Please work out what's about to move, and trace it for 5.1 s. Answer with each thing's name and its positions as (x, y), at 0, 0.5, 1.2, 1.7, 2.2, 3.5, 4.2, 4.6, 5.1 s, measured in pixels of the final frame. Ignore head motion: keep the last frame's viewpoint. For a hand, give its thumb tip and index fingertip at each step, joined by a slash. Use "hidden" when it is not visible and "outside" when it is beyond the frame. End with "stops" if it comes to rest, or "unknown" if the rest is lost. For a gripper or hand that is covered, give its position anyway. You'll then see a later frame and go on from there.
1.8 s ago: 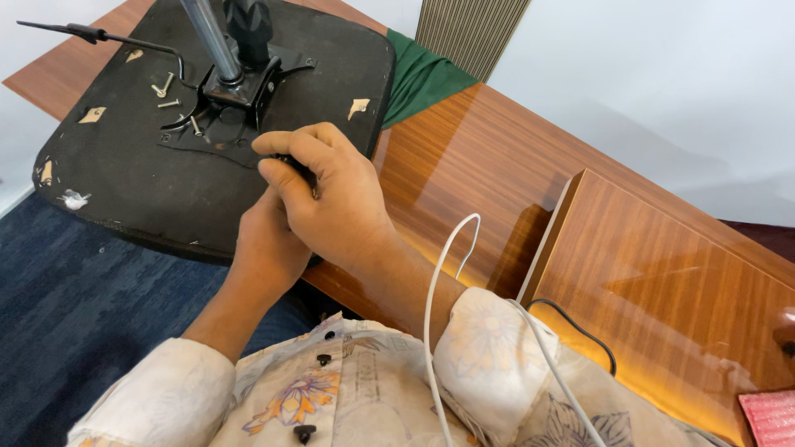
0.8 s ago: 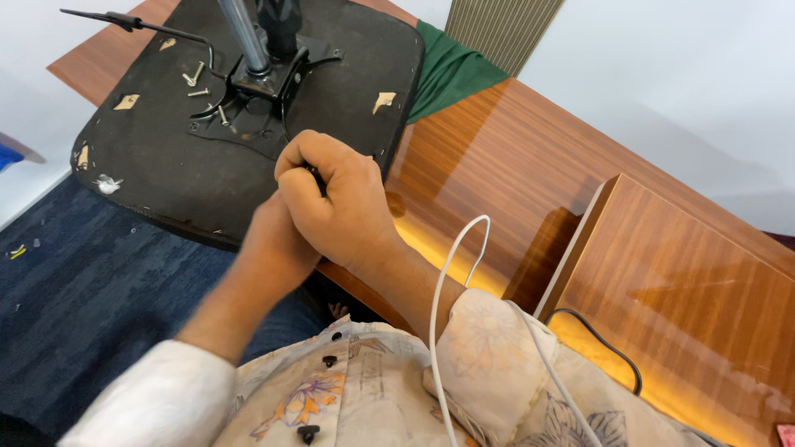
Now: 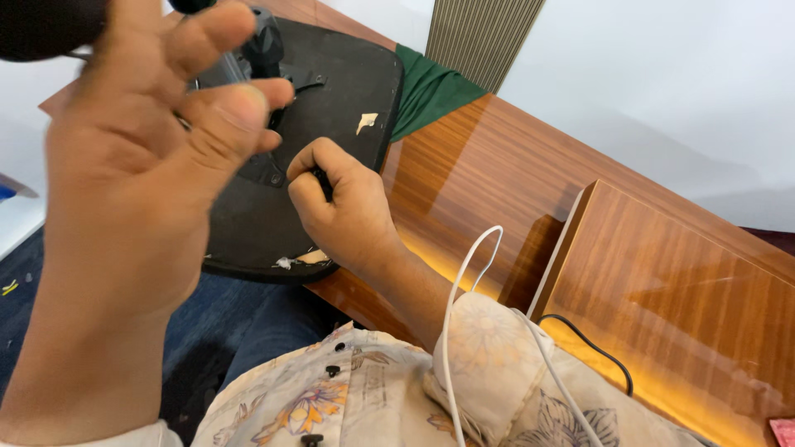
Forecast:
black-handled screwdriver: (323, 185) (310, 198) (299, 189) (294, 200) (317, 187) (287, 205) (291, 198) (269, 216) (279, 205)
left hand: (252, 100)/outside (67, 102)/(56, 55) (314, 223)/(305, 219) (323, 222)/(305, 208) (333, 236)/(322, 209) (321, 247)/(321, 241) (316, 242)/(314, 234) (320, 250)/(316, 238) (311, 238)/(305, 234)
right hand: (302, 176)/(296, 179) (290, 191)/(285, 188) (271, 197)/(286, 165) (259, 206)/(268, 184) (266, 160)/(298, 212) (224, 196)/(270, 237) (232, 189)/(271, 208) (257, 232)/(264, 214) (256, 219)/(266, 197)

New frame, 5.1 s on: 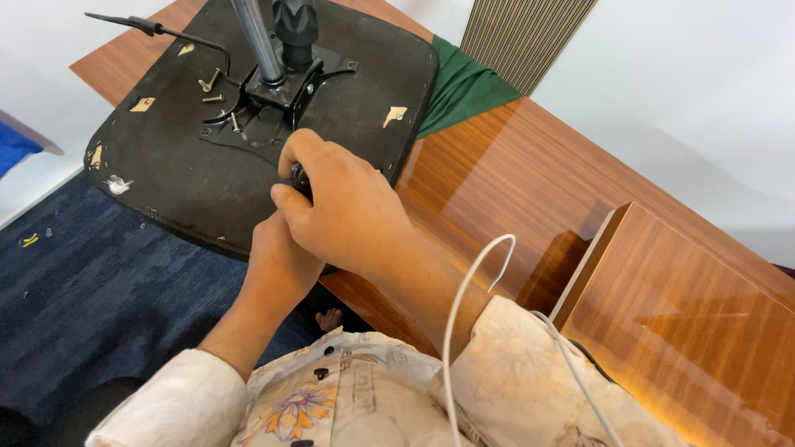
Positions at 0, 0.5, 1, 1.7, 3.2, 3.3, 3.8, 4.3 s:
black-handled screwdriver: (302, 184) (328, 181) (322, 172) (313, 174) (316, 175) (319, 177) (315, 170) (313, 164)
left hand: (327, 221)/(321, 217) (338, 232)/(335, 213) (342, 220)/(339, 203) (336, 211)/(319, 189) (335, 204)/(317, 179) (336, 208)/(314, 180) (334, 210)/(318, 188) (333, 203)/(318, 180)
right hand: (280, 195)/(293, 174) (314, 196)/(313, 173) (283, 174)/(306, 154) (275, 180)/(290, 142) (283, 173)/(290, 150) (278, 172)/(291, 155) (285, 165)/(287, 140) (291, 165)/(291, 136)

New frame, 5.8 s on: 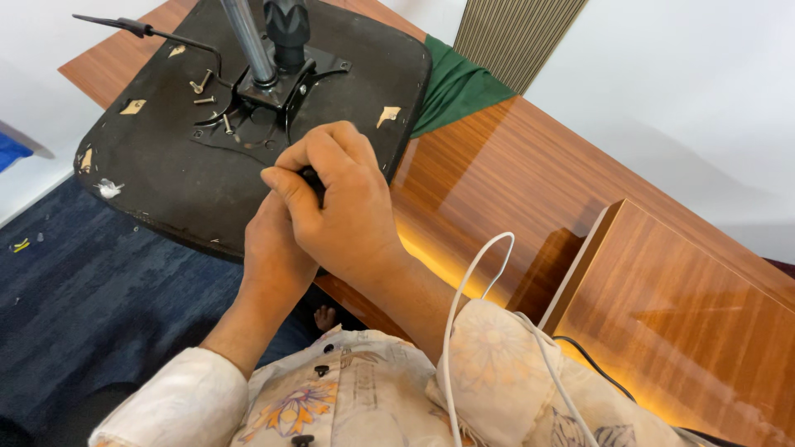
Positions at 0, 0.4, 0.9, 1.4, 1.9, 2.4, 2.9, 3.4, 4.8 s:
black-handled screwdriver: (312, 183) (311, 177) (312, 188) (304, 190) (282, 176) (304, 174) (295, 185) (296, 185) (288, 176)
left hand: (331, 205)/(318, 182) (333, 212)/(317, 181) (336, 220)/(316, 192) (329, 212)/(318, 190) (329, 214)/(319, 202) (328, 213)/(322, 196) (314, 205)/(300, 191) (315, 206)/(300, 189) (326, 216)/(308, 200)
right hand: (271, 173)/(289, 173) (278, 169)/(288, 161) (271, 183)/(284, 176) (268, 180)/(269, 169) (282, 178)/(269, 160) (297, 183)/(288, 151) (333, 209)/(379, 145) (435, 382)/(427, 371) (251, 184)/(277, 159)

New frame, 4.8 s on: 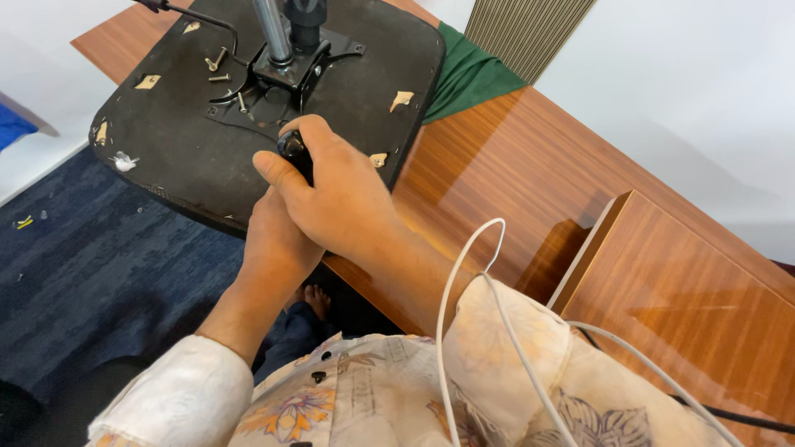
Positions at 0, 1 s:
right hand: (261, 162)/(288, 138) (279, 163)/(284, 130)

